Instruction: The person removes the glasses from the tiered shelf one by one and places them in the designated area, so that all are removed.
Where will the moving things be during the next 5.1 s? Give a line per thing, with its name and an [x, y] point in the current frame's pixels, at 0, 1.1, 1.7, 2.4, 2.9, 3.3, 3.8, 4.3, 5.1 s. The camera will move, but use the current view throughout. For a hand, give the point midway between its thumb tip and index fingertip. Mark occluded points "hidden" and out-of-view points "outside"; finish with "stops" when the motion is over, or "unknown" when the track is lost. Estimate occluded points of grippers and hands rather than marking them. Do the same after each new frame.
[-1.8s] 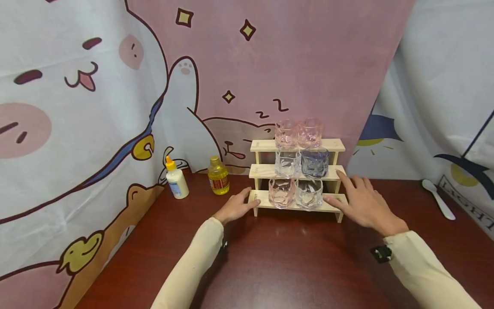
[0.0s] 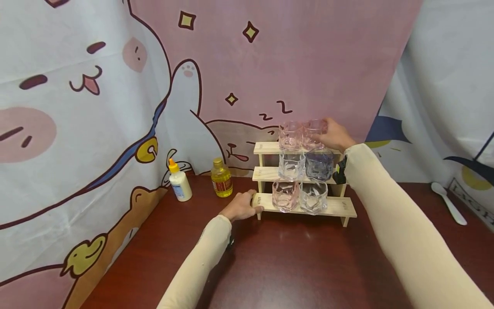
pink faceted glass: [315, 136] [318, 135] [330, 132] [359, 136] [371, 145] [371, 161] [366, 184] [363, 190] [364, 191]
right hand: [323, 127] [326, 124] [337, 119] [368, 123] [383, 133] [382, 152] [375, 175] [367, 183] [368, 184]

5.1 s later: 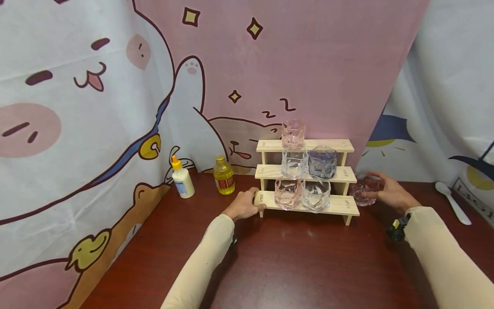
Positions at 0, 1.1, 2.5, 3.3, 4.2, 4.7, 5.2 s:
pink faceted glass: [293, 134] [293, 134] [294, 134] [305, 124] [339, 131] [368, 143] [389, 157]
right hand: [372, 183] [340, 133] [299, 127] [311, 115] [345, 119] [374, 131] [395, 147]

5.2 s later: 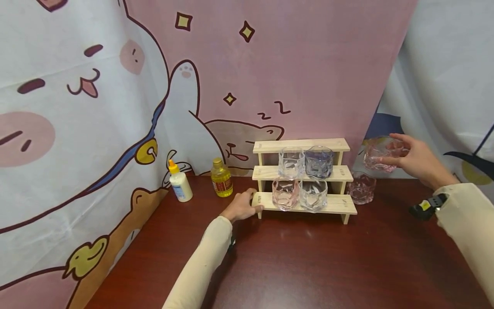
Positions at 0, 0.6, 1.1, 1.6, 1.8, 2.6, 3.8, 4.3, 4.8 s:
pink faceted glass: [384, 155] [396, 174] [394, 188] [393, 192] [393, 191] [389, 190] stops
right hand: [390, 145] [405, 166] [404, 179] [405, 186] [403, 185] [398, 185] [386, 160] [354, 152] [331, 155]

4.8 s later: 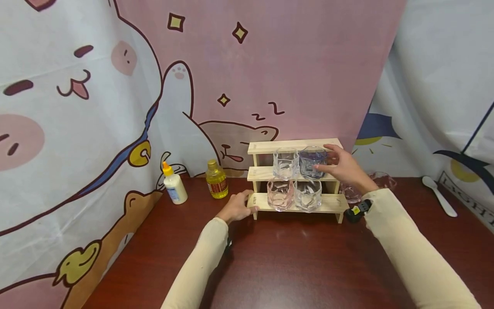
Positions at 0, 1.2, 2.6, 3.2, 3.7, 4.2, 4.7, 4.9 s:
blue faceted glass: [312, 162] [321, 162] [412, 174] [425, 182] [417, 189] [413, 192] [409, 190] [408, 190]
right hand: [325, 155] [327, 151] [424, 163] [441, 173] [431, 181] [429, 184] [423, 183] [421, 183]

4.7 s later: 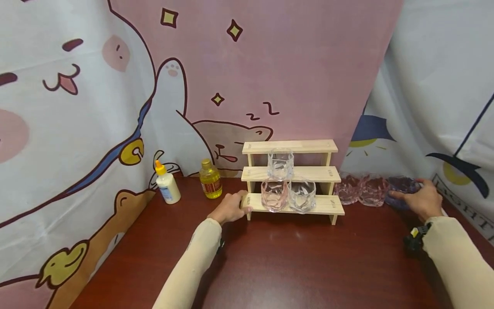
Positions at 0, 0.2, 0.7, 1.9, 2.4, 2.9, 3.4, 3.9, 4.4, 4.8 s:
clear faceted glass: [280, 165] [280, 165] [280, 165] [280, 165] [280, 165] [280, 164] [280, 163] [281, 163] [282, 162] [289, 157]
right hand: [416, 186] [414, 185] [413, 185] [376, 169] [330, 162] [294, 156] [287, 154] [286, 154] [289, 152] [294, 146]

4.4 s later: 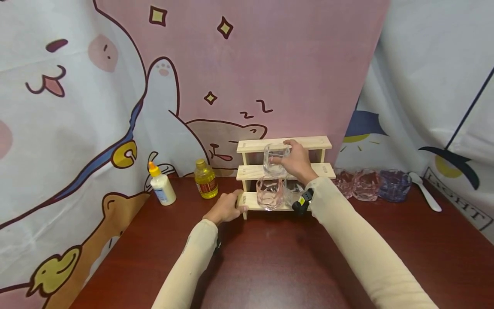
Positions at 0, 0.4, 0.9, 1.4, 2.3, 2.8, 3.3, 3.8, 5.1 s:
clear faceted glass: [277, 160] [283, 155] [304, 154] [330, 161] [357, 186] [364, 199] [363, 205] [359, 205] [352, 205]
right hand: [283, 150] [288, 144] [308, 143] [334, 148] [363, 175] [370, 190] [368, 196] [365, 197] [359, 197]

